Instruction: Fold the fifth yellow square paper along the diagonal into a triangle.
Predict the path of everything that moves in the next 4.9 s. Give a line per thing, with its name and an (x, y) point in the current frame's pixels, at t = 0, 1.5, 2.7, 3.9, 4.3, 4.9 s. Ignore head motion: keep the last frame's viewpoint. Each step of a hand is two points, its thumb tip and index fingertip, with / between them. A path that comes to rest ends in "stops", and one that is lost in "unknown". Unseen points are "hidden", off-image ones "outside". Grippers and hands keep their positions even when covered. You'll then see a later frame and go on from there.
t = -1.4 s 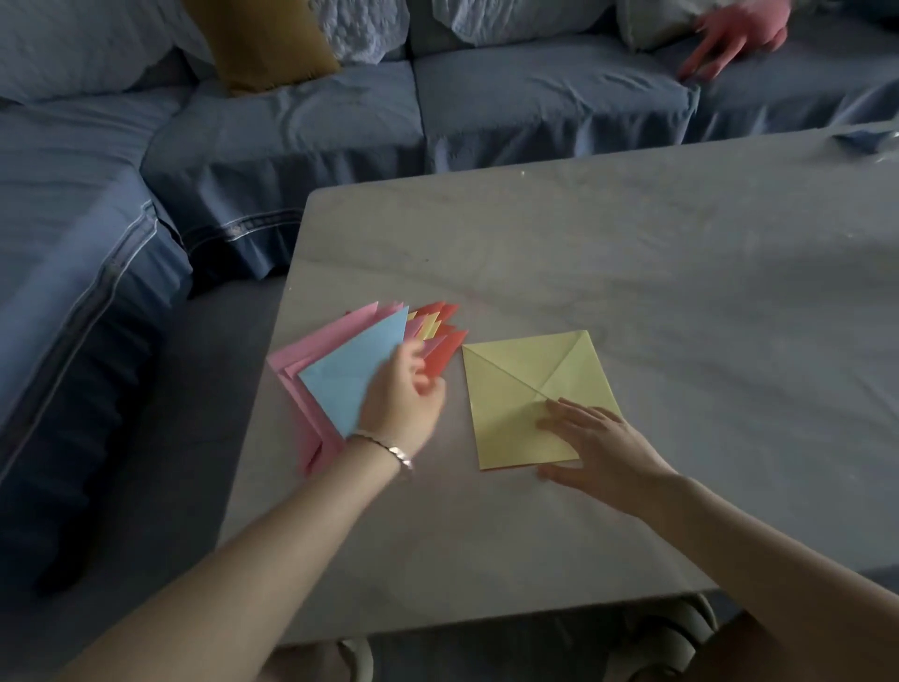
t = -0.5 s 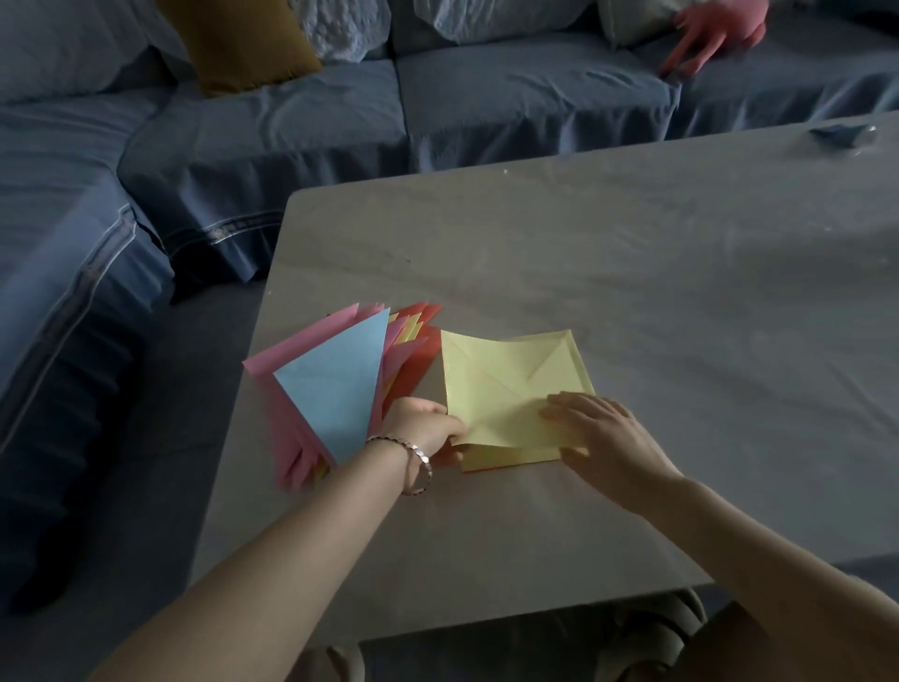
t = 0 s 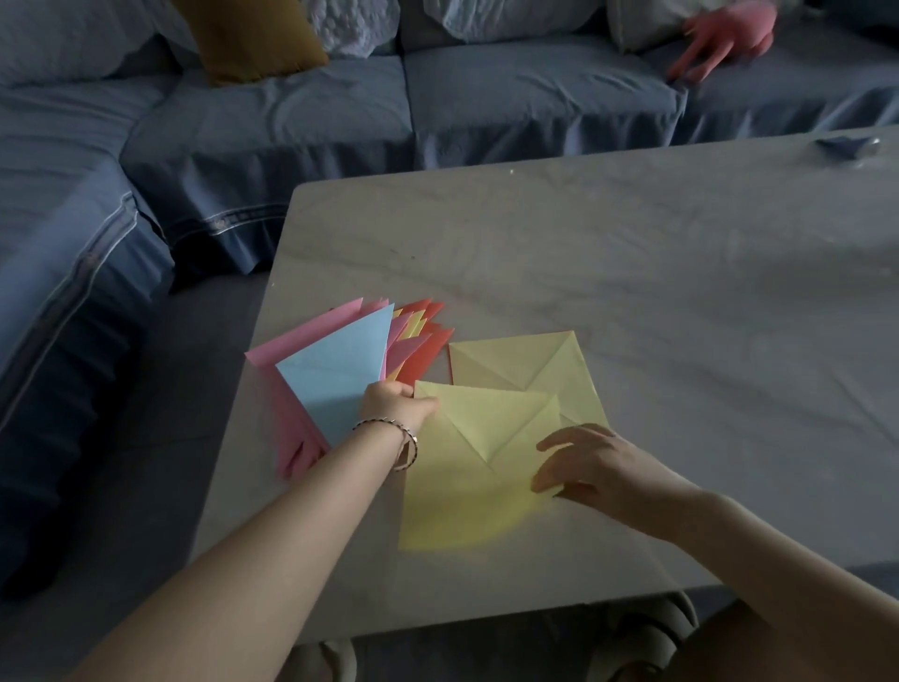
yellow paper sheet: (480, 461) (511, 456) (506, 479) (488, 447) (489, 451) (439, 422)
left hand: (439, 401)/(426, 402) (505, 397)/(492, 392) (494, 396)/(503, 388) (430, 427)/(432, 425) (429, 428)/(432, 428) (386, 374)/(390, 377)
right hand: (547, 496)/(528, 485) (516, 393)/(530, 385) (501, 403)/(488, 397) (504, 373)/(514, 342) (507, 479)/(517, 390) (514, 524)/(504, 427)

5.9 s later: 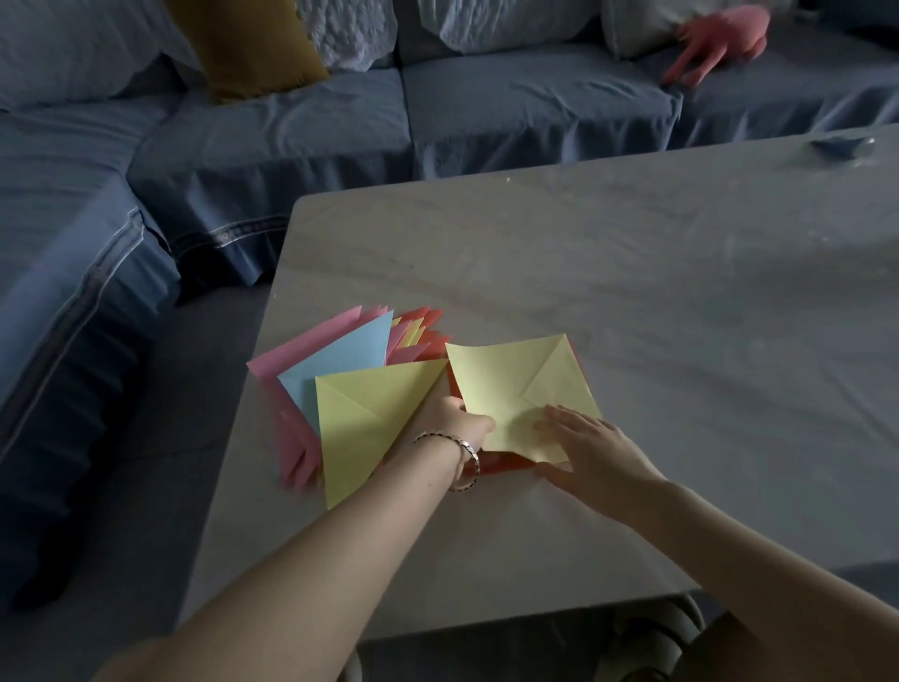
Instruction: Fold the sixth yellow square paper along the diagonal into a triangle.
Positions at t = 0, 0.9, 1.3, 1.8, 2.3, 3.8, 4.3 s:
yellow paper sheet: (520, 394) (489, 433) (499, 447) (508, 444) (511, 445) (503, 432) (496, 453)
left hand: (491, 426)/(482, 425) (463, 415)/(466, 408) (484, 389)/(488, 400) (499, 392)/(502, 367) (504, 393)/(498, 360) (452, 424)/(456, 429) (442, 433)/(444, 437)
right hand: (530, 456)/(529, 402) (524, 411)/(521, 408) (515, 405)/(523, 403) (514, 394)/(528, 371) (515, 395)/(524, 378) (486, 482)/(472, 464) (507, 423)/(516, 387)

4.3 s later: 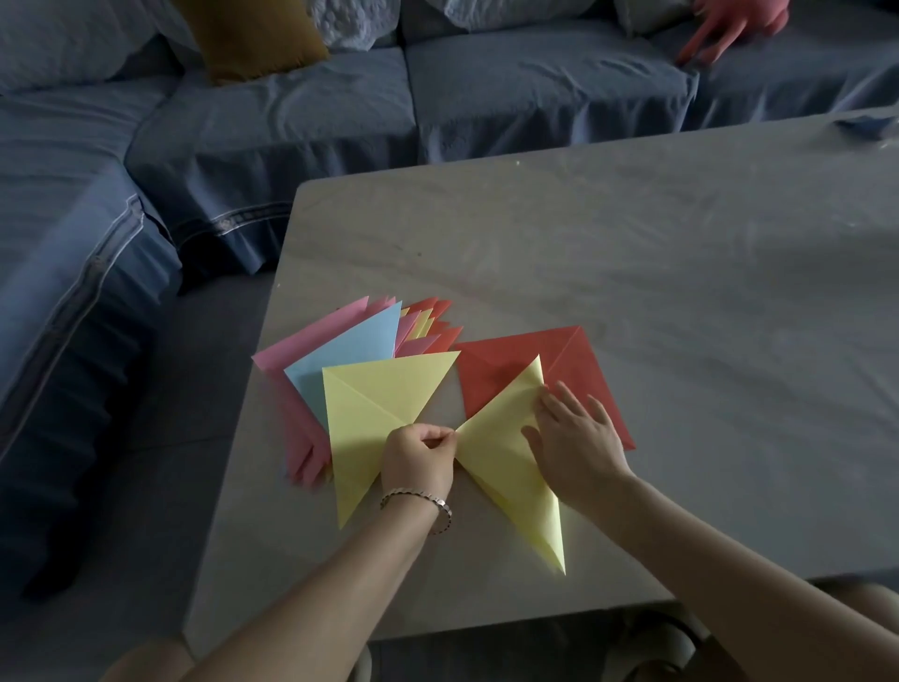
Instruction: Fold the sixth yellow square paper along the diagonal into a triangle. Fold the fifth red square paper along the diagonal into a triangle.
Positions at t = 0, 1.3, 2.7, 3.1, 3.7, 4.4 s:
yellow paper sheet: (511, 450) (460, 410) (387, 396) stops
red paper sheet: (559, 366) (559, 366) (607, 413) (583, 478) (603, 501) (641, 551)
left hand: (454, 429)/(456, 433) (393, 362)/(397, 366) (490, 411)/(478, 427) (475, 407)/(467, 415) (521, 393)/(528, 395) (533, 402)/(528, 377)
right hand: (521, 418)/(530, 381) (567, 463)/(584, 405) (630, 450)/(610, 401) (625, 489)/(595, 475) (553, 409)/(562, 410) (550, 402)/(560, 393)

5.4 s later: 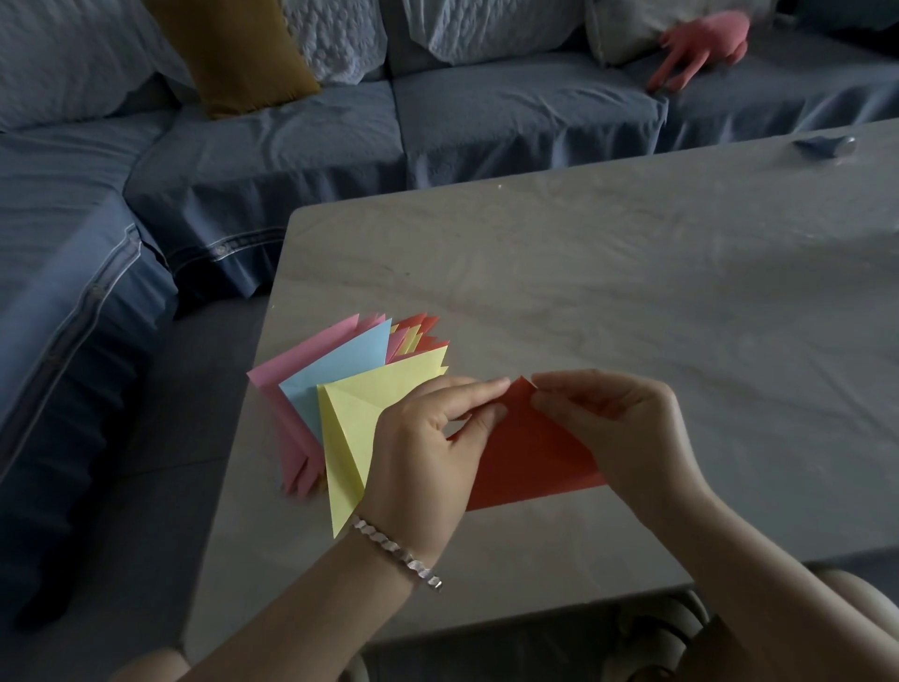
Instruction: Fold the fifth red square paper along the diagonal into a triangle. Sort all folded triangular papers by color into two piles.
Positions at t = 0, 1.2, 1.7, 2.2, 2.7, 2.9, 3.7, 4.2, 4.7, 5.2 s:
yellow paper sheet: (368, 402) (368, 402) (368, 402) (368, 402) (368, 402) (368, 402) (368, 402) (368, 402) (368, 402) (389, 405)
red paper sheet: (531, 454) (530, 470) (506, 467) (504, 459) (507, 460) (504, 458) (526, 412) (500, 405) (502, 416) (490, 409)
left hand: (502, 401)/(511, 368) (509, 399)/(512, 382) (471, 437)/(466, 439) (461, 442)/(458, 448) (461, 439)/(459, 448) (459, 441)/(456, 449) (504, 366)/(503, 326) (499, 475)/(471, 465) (473, 475)/(434, 424) (379, 480)/(349, 420)
right hand: (523, 395)/(529, 382) (522, 395)/(518, 385) (487, 459)/(470, 444) (524, 461)/(539, 458) (512, 408)/(527, 363) (512, 471)/(534, 391) (561, 461)/(547, 407) (500, 470)/(513, 411) (567, 453)/(601, 403) (513, 436)/(550, 393)

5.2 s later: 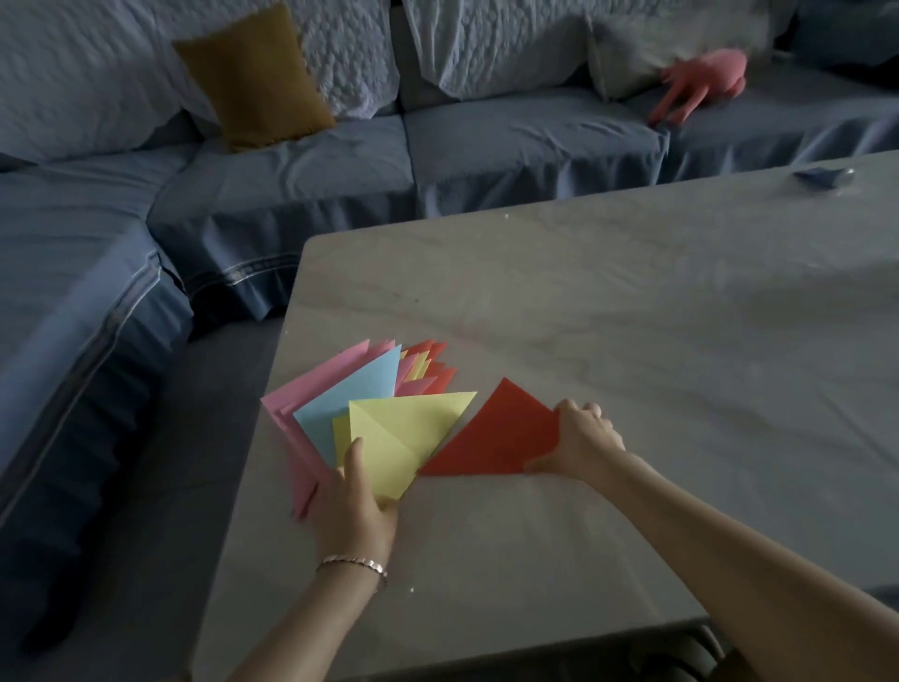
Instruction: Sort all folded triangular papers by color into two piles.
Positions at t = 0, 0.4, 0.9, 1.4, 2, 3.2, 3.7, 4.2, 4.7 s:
yellow paper sheet: (341, 433) (341, 433) (341, 433) (341, 433) (402, 460) (548, 456) (539, 445) (540, 463) (513, 458)
yellow paper sheet: (400, 433) (477, 434) (557, 459) (531, 469) (525, 475) (700, 397) (704, 409) stops
red paper sheet: (499, 436) (653, 405) (624, 417) stops
blue paper triangle: (344, 394) (344, 394) (344, 394) (344, 394) (344, 394) (344, 394) (344, 394) (344, 394) (361, 416)
left hand: (388, 506)/(360, 446) (434, 474)/(434, 428) (483, 477)/(486, 440) (509, 549)/(501, 476) (418, 531)/(385, 487) (463, 466)/(462, 433) (532, 530)/(508, 498) (497, 527)/(450, 466) (399, 477)/(338, 446)
right hand: (521, 463)/(558, 420) (709, 423)/(702, 407) (522, 495)/(516, 459) (533, 522)/(567, 489) (550, 483)/(573, 424) (646, 433)/(638, 397) (512, 523)/(518, 448) (599, 506)/(613, 444) (519, 485)/(565, 433)

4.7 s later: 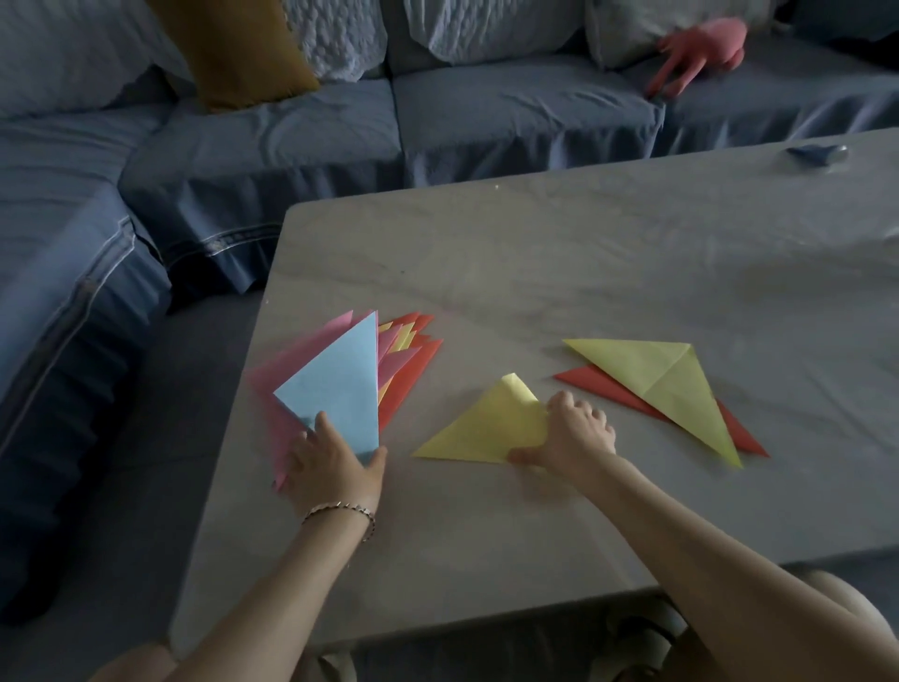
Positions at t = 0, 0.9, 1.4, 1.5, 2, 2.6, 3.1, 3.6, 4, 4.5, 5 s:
yellow paper sheet: (494, 426) (649, 366) stops
blue paper triangle: (339, 382) (491, 382) (497, 418) (494, 416) (495, 432) (484, 425) (646, 361) (657, 373) stops
pink paper triangle: hidden (348, 384) (348, 384) (348, 384) (348, 384) (350, 377) (494, 379) (501, 412) (498, 425) (495, 429) (554, 366)
left hand: (381, 448)/(319, 417) (427, 427)/(428, 443) (506, 475)/(492, 455) (523, 496)/(482, 436) (459, 536)/(417, 453) (355, 438)/(314, 395) (433, 425)/(449, 398) (482, 462)/(485, 447) (484, 518)/(466, 441) (437, 476)/(424, 452) (334, 434)/(311, 396)
right hand: (502, 456)/(549, 406) (625, 410)/(637, 365) (495, 522)/(485, 470) (495, 507)/(491, 453) (581, 486)/(593, 422) (513, 444)/(542, 421) (681, 400)/(705, 354) (502, 476)/(494, 436) (560, 499)/(548, 428) (524, 447)/(558, 395) (581, 408)/(595, 401)

